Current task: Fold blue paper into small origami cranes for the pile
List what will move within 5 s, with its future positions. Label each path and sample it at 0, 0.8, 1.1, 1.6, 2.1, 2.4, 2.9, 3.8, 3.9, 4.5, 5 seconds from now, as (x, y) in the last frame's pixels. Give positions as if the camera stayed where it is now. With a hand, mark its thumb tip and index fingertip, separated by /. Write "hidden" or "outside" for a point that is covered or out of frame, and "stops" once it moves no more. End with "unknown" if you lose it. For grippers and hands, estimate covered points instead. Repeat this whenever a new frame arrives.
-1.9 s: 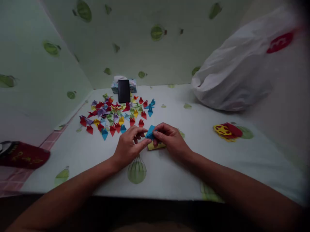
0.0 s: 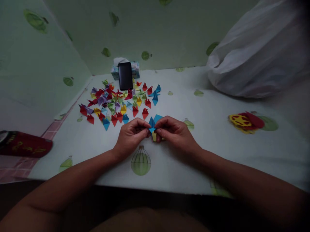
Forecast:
partly folded blue paper crane: (152, 126) (152, 128) (153, 131) (155, 132) (156, 134) (157, 131) (157, 130) (156, 129) (156, 130) stops
left hand: (150, 131)/(149, 128) (152, 129)/(146, 125) (154, 132)/(146, 127) (157, 134)/(152, 139) (159, 137)/(155, 141) (156, 134)/(152, 141) (154, 132)/(153, 140) (158, 140)/(152, 127) (158, 139)/(152, 128) (154, 135)/(152, 132) (155, 134)/(153, 132)
right hand: (155, 131)/(157, 129) (156, 132)/(157, 133) (155, 128)/(157, 129) (154, 127)/(159, 132) (154, 129)/(161, 136) (155, 127)/(160, 133) (155, 127)/(160, 133) (158, 125)/(161, 131) (157, 126)/(161, 132) (156, 129)/(160, 134) (156, 127)/(160, 134)

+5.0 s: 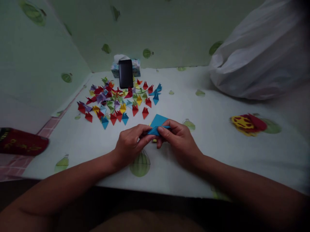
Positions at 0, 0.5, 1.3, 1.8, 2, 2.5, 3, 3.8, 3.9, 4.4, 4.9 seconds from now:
left hand: (155, 135)/(153, 132) (152, 133)/(150, 136) (155, 135)/(151, 140) (150, 127)/(148, 135) (150, 128)/(148, 134) (156, 135)/(155, 141) (153, 128)/(153, 133) (154, 135)/(148, 128) (153, 134)/(148, 129) (149, 131)/(150, 130) (153, 136)/(150, 128)
right hand: (157, 127)/(160, 134) (155, 128)/(160, 135) (153, 128)/(163, 139) (158, 123)/(161, 133) (157, 127)/(161, 134) (154, 131)/(156, 129) (156, 127)/(162, 133) (154, 132)/(157, 130) (154, 133)/(156, 131) (156, 135)/(156, 135) (153, 131)/(158, 134)

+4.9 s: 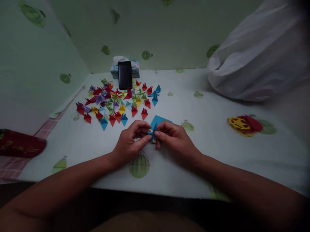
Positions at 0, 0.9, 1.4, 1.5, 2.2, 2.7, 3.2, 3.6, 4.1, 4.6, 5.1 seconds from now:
left hand: (152, 137)/(150, 129) (151, 132)/(149, 133) (153, 133)/(147, 129) (153, 133)/(146, 128) (152, 135)/(150, 135) (152, 136)/(150, 137) (152, 135)/(148, 131) stops
right hand: (152, 132)/(157, 135) (155, 129)/(155, 133) (152, 133)/(155, 134) (153, 132)/(156, 134) (153, 135)/(160, 138) (154, 135)/(158, 136) (156, 131)/(156, 133) (156, 130)/(156, 133) (151, 137)/(153, 130) (151, 139)/(153, 131) (153, 139)/(152, 132)

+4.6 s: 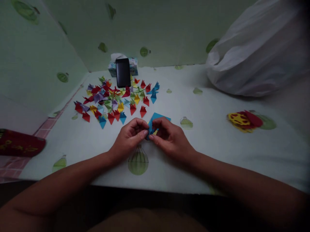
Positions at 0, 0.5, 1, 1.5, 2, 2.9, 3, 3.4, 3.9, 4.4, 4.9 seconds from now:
right hand: (149, 137)/(151, 128) (151, 136)/(150, 129) (151, 136)/(150, 131) (154, 133)/(152, 132) (153, 132)/(153, 134) (153, 133)/(157, 136) (153, 133)/(156, 135) (152, 133)/(153, 132) (156, 132)/(154, 136) (151, 131)/(153, 134) (154, 132)/(155, 136)

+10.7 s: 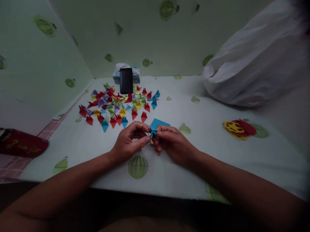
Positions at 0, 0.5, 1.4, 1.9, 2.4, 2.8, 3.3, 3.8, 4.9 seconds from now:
partly folded blue paper crane: (153, 133) (152, 134) (151, 137) (153, 136) (153, 139) (151, 133) stops
left hand: (150, 139)/(147, 133) (150, 139)/(146, 130) (152, 136)/(149, 134) (152, 138)/(150, 132) (152, 139)/(151, 139) (151, 135)/(147, 132) (154, 141)/(149, 130) (149, 137)/(148, 130) (150, 135)/(149, 134)
right hand: (155, 133)/(159, 139) (154, 132)/(160, 137) (151, 134)/(158, 137) (153, 131)/(157, 138) (151, 134)/(156, 140) (152, 135)/(153, 133) (155, 136)/(158, 141) (154, 136)/(158, 141) (152, 137)/(153, 137)

